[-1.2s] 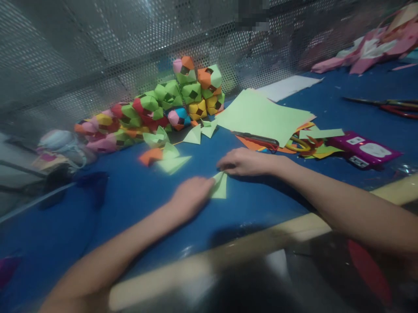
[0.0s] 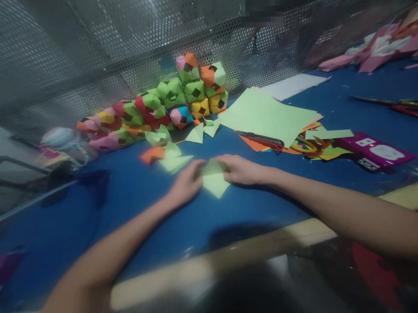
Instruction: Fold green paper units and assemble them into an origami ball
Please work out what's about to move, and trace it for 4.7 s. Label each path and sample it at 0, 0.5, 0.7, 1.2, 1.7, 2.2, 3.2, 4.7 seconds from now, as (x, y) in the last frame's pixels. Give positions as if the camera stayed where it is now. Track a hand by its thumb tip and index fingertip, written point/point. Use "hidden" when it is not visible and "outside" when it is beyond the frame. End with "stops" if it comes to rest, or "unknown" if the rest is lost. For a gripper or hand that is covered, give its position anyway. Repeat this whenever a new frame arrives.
small light green origami paper: (214, 178) (216, 184) (217, 185) (218, 184) (211, 166) (210, 172) (216, 183) (215, 183)
left hand: (201, 178)/(207, 164) (201, 182)/(210, 167) (202, 182)/(210, 167) (203, 182)/(211, 168) (199, 170)/(200, 160) (206, 169)/(202, 162) (210, 173)/(214, 169) (211, 173)/(211, 177)
right hand: (227, 173)/(208, 168) (222, 176)/(209, 175) (225, 176)/(211, 176) (233, 173)/(228, 178) (222, 158)/(218, 150) (220, 162)/(213, 151) (210, 166)/(212, 167) (213, 173)/(208, 169)

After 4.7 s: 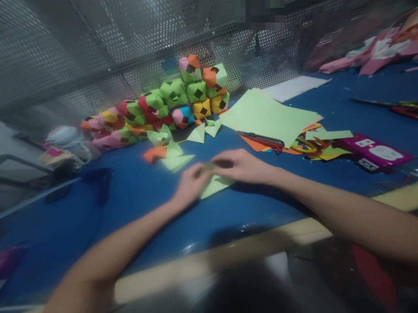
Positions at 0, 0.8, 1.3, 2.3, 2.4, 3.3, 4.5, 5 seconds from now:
small light green origami paper: (216, 182) (213, 179) (213, 179) (213, 180) (213, 180) (209, 183) (208, 178) (208, 179)
left hand: (212, 171)/(212, 176) (209, 172)/(214, 172) (206, 175)/(213, 173) (211, 171)/(215, 170) (210, 172)/(215, 170) (207, 173)/(209, 175) (207, 167)/(211, 166) (208, 170)/(211, 169)
right hand: (214, 171)/(209, 167) (218, 170)/(211, 174) (221, 173)/(210, 174) (217, 169)/(216, 171) (217, 169)/(216, 171) (210, 175)/(210, 172) (213, 167)/(214, 170) (215, 167)/(217, 172)

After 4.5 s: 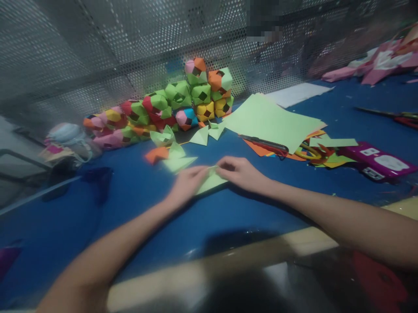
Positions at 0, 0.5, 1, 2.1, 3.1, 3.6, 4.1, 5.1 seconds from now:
small light green origami paper: (211, 181) (211, 182) (212, 183) (213, 185) (216, 179) (217, 186) stops
left hand: (211, 169)/(214, 168) (212, 173)/(215, 172) (211, 173)/(213, 176) (209, 176)/(214, 175) (207, 172)/(213, 168) (213, 174)/(217, 174) (214, 178)/(214, 179) (212, 179)/(215, 178)
right hand: (217, 170)/(217, 173) (219, 170)/(221, 176) (219, 171)/(220, 176) (219, 172)/(218, 178) (221, 169)/(222, 173) (220, 177)/(221, 179) stops

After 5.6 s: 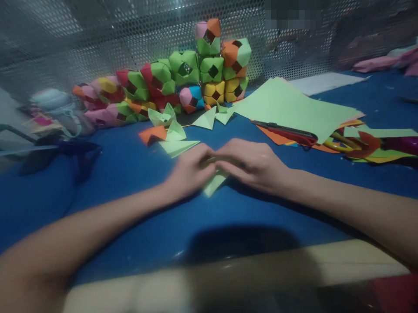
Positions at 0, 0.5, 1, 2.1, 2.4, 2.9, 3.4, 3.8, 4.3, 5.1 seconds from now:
small light green origami paper: (216, 179) (216, 165) (213, 168) (220, 168) (219, 166) (216, 170) (216, 174) (214, 170) (216, 171) (220, 176)
left hand: (214, 163)/(213, 165) (208, 160)/(206, 158) (209, 164)/(204, 158) (214, 163)/(212, 162) (216, 158)/(212, 162) (214, 158)/(213, 161) (216, 156)/(209, 163) (213, 154)/(206, 162) (216, 157)/(209, 166) (217, 158)/(218, 162)
right hand: (220, 162)/(215, 161) (219, 163)/(213, 143) (218, 169)/(211, 158) (222, 154)/(218, 158) (223, 153)/(221, 155) (226, 156)/(225, 158) (221, 155)/(225, 162) (221, 154)/(209, 154) (217, 143)/(222, 158) (213, 156)/(221, 162)

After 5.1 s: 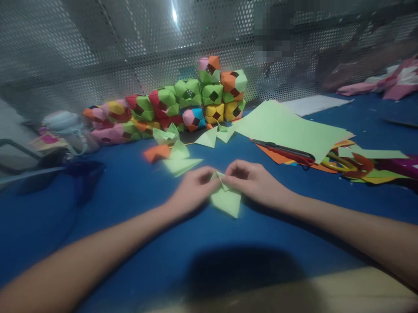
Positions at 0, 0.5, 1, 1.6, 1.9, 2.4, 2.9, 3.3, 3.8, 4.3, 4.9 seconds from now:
small light green origami paper: (226, 197) (228, 196) (224, 189) (224, 194) (227, 200) (228, 205) (226, 192) (223, 184) (224, 181) (223, 179) (221, 179)
left hand: (222, 179)/(223, 182) (225, 181)/(225, 189) (220, 178)/(221, 181) (221, 178)/(221, 185) (223, 181)/(220, 192) (222, 186)/(215, 198) (219, 177)/(219, 184) (214, 174)/(217, 177) (215, 174)/(213, 179) (223, 177)/(220, 175) (220, 180)/(214, 179)
right hand: (220, 178)/(227, 182) (223, 176)/(231, 183) (226, 175)/(228, 182) (226, 178)/(228, 183) (226, 179)/(225, 184) (225, 181)/(225, 186) (225, 174)/(226, 178) (227, 173)/(227, 179) (226, 171)/(219, 173) (228, 174)/(227, 178) (232, 169)/(229, 168)

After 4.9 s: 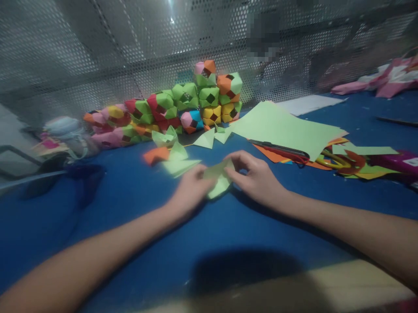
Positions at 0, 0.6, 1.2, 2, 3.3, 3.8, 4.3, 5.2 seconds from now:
small light green origami paper: (218, 178) (218, 183) (216, 183) (218, 183) stops
left hand: (218, 180)/(212, 179) (218, 180)/(215, 185) (216, 180)/(220, 179) (220, 179)/(222, 180) (222, 183)/(220, 187) (224, 182)/(220, 188) (221, 179)/(222, 180) (219, 174)/(222, 176)
right hand: (228, 168)/(226, 168) (230, 175)/(226, 180) (222, 175)/(219, 175) (224, 173)/(216, 175) (215, 179)/(224, 181) (220, 175)/(226, 180) (225, 172)/(224, 178) (225, 174)/(229, 181)

